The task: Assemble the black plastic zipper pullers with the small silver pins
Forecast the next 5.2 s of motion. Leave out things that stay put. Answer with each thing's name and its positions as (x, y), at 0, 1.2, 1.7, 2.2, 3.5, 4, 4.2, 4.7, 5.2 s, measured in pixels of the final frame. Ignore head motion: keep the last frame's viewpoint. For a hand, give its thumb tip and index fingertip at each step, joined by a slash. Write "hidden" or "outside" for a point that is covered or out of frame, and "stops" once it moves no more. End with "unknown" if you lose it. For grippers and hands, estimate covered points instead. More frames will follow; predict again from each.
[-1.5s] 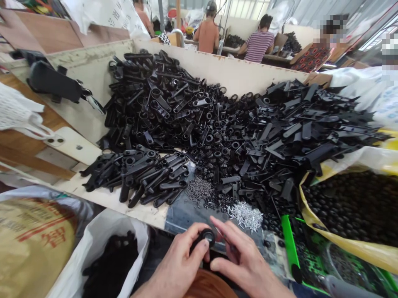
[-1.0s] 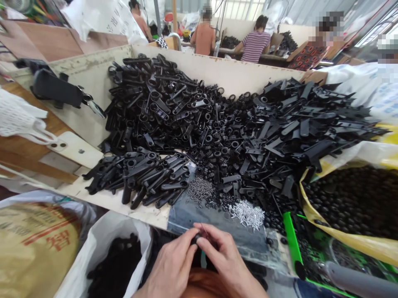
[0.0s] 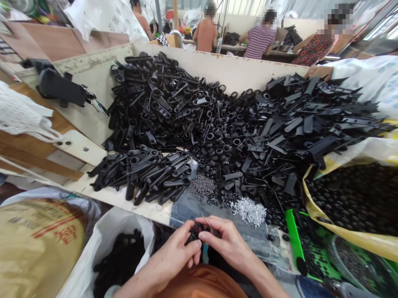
black plastic handle with ring end: (195, 234) (194, 223) (186, 216) (196, 203) (189, 218) (190, 219) (192, 217) (198, 219) (204, 229)
thin metal pick tool: (206, 220) (224, 212) (228, 213) hidden (217, 209) (217, 211) (219, 210) (224, 227) (226, 228)
left hand: (204, 239)/(201, 225) (208, 227)/(204, 219) (200, 217)/(194, 218) (193, 205)/(199, 205) (202, 214)/(196, 206) (204, 214)/(198, 205) (207, 215)/(199, 202) (214, 214)/(203, 196) (213, 242)/(207, 212)
right hand: (199, 232)/(193, 222) (217, 215)/(210, 210) (220, 212)/(214, 210) (233, 209)/(228, 210) (209, 215)/(206, 221) (207, 215)/(207, 224) (209, 214)/(209, 222) (214, 223)/(210, 223) (217, 224)/(215, 225)

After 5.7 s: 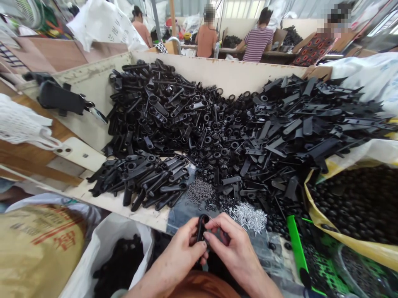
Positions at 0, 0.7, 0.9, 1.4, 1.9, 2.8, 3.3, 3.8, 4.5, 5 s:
black plastic handle with ring end: (201, 231) (200, 226) (199, 225) (200, 210) (178, 218) (186, 221) (189, 224) (195, 231) (204, 238) (204, 229)
thin metal pick tool: (219, 235) (219, 235) (220, 228) (229, 230) (215, 231) (222, 211) (222, 220) (225, 232) (222, 236) (222, 235)
left hand: (211, 245)/(211, 230) (207, 234)/(208, 221) (206, 230)/(207, 219) (186, 218)/(201, 203) (181, 216)/(182, 209) (202, 217)/(199, 221) (206, 220)/(201, 226) (211, 221)/(203, 230) (213, 246)/(210, 227) (209, 238)/(211, 230)
right hand: (208, 232)/(206, 233) (208, 228)/(204, 230) (209, 226)/(207, 221) (218, 222)/(213, 225) (204, 225)/(201, 228) (209, 217)/(205, 219) (208, 222)/(204, 225) (213, 227)/(210, 227) (212, 234)/(210, 232) (212, 228)/(210, 235)

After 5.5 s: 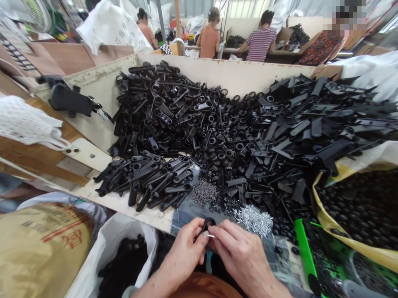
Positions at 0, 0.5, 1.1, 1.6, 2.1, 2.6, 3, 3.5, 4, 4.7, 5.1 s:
black plastic handle with ring end: (204, 229) (204, 228) (203, 230) (201, 231) (192, 215) (196, 222) (194, 229) (192, 218) (199, 214) (191, 210) hidden
thin metal pick tool: (211, 236) (213, 235) (209, 235) (204, 234) (226, 232) (206, 231) (248, 181) (244, 175) (222, 216) (225, 230) (231, 176)
flat black plastic cover plate: (237, 180) (237, 180) (237, 180) (237, 180) (237, 180) (237, 180) (237, 180) (244, 180) (201, 221) (192, 218) hidden
left hand: (210, 230)/(211, 233) (213, 227)/(210, 227) (210, 227)/(208, 231) (210, 229)/(205, 230) (201, 218)/(199, 212) (204, 218)/(201, 218) (202, 217)/(202, 215) (192, 213)/(199, 203) (199, 210)/(201, 199) (199, 205)/(200, 200) (152, 178)/(158, 164)
right hand: (217, 233)/(209, 233) (223, 242)/(212, 243) (224, 245)/(210, 232) (214, 244)/(207, 231) (236, 246)/(224, 238) (213, 237)/(208, 245) (249, 186)/(244, 179) (236, 182)/(235, 184) (205, 223)/(203, 228) (207, 227)/(209, 228) (222, 176)/(218, 180)

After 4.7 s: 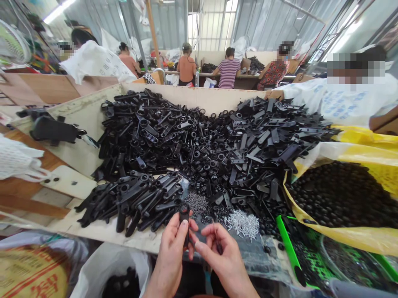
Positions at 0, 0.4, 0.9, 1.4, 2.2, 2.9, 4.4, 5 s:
black plastic handle with ring end: hidden hidden hidden (191, 151) (214, 251) (199, 249) (208, 261) (196, 261)
thin metal pick tool: (217, 240) (218, 186) (191, 164) (220, 173) (225, 229) (221, 246) hidden hidden
small black plastic ring insert: hidden hidden hidden (216, 175) (209, 231) (206, 244) (210, 257) (201, 250)
left hand: (190, 218)/(191, 214) (143, 198)/(149, 183) (151, 196)/(154, 181) (197, 155)/(193, 151) unknown
right hand: (200, 239)/(203, 241) (209, 187)/(207, 192) (194, 170)/(194, 170) (218, 171)/(212, 175) (214, 228)/(204, 228) (214, 242)/(206, 236) (212, 256)/(210, 249) (205, 248)/(195, 240)

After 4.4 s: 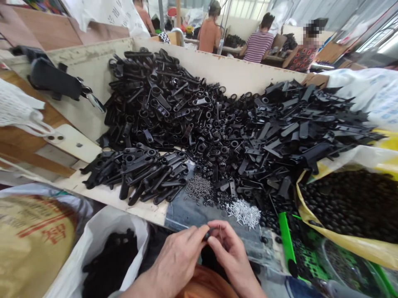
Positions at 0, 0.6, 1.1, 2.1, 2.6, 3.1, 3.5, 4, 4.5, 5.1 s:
black plastic handle with ring end: (205, 238) (194, 236) (194, 240) (190, 224) (195, 202) (182, 209) (187, 213) (191, 216) (198, 218) (199, 221)
thin metal pick tool: hidden hidden hidden hidden hidden hidden (219, 209) (223, 233) (225, 228) (224, 228)
small black plastic ring insert: (208, 234) (200, 228) (198, 229) (193, 215) (189, 208) (184, 202) (190, 205) (195, 210) (201, 210) (202, 212)
left hand: (200, 243)/(212, 231) (205, 243)/(192, 224) (205, 241)/(202, 228) (200, 226)/(199, 226) (193, 204)/(194, 205) (194, 208)/(192, 216) (204, 212)/(199, 220) (208, 217)/(200, 224) (212, 218)/(201, 223) (213, 221)/(200, 227)
right hand: (211, 235)/(208, 228) (205, 227)/(195, 218) (202, 233)/(195, 220) (210, 222)/(204, 209) (216, 209)/(213, 212) (207, 205)/(205, 211) (205, 214)/(202, 216) (209, 224)/(204, 225) (215, 224)/(210, 223) (215, 224)/(211, 221)

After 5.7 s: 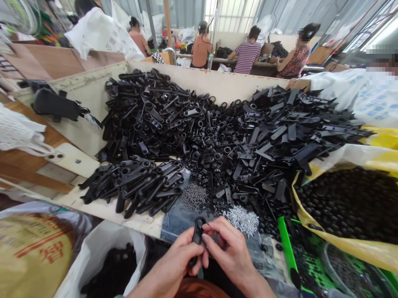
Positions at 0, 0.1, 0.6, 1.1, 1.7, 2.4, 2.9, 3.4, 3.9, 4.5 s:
black plastic handle with ring end: (197, 237) (197, 236) (199, 231) (194, 227) (194, 226) (192, 233) (192, 235) (192, 234) (198, 240) (188, 233)
thin metal pick tool: (216, 238) (216, 237) (215, 237) (202, 233) (202, 231) (199, 238) (199, 242) (197, 240) (209, 234) (229, 225)
small black plastic ring insert: (200, 223) (200, 222) (201, 220) (198, 220) (198, 221) (195, 228) (195, 230) (195, 228) (202, 234) (193, 226)
left hand: (205, 250)/(208, 241) (204, 249)/(208, 241) (202, 246)/(204, 243) (200, 229)/(198, 234) (200, 225)/(200, 229) (198, 232)/(198, 236) (196, 236)/(197, 235) (197, 233)/(197, 232) (200, 242)/(202, 235) (187, 233)/(190, 231)
right hand: (207, 234)/(203, 231) (207, 234)/(203, 231) (207, 232)/(201, 236) (206, 235)/(197, 232) (214, 239)/(202, 232) (217, 252)/(201, 240) (218, 260)/(202, 244) (212, 258)/(202, 248) unknown

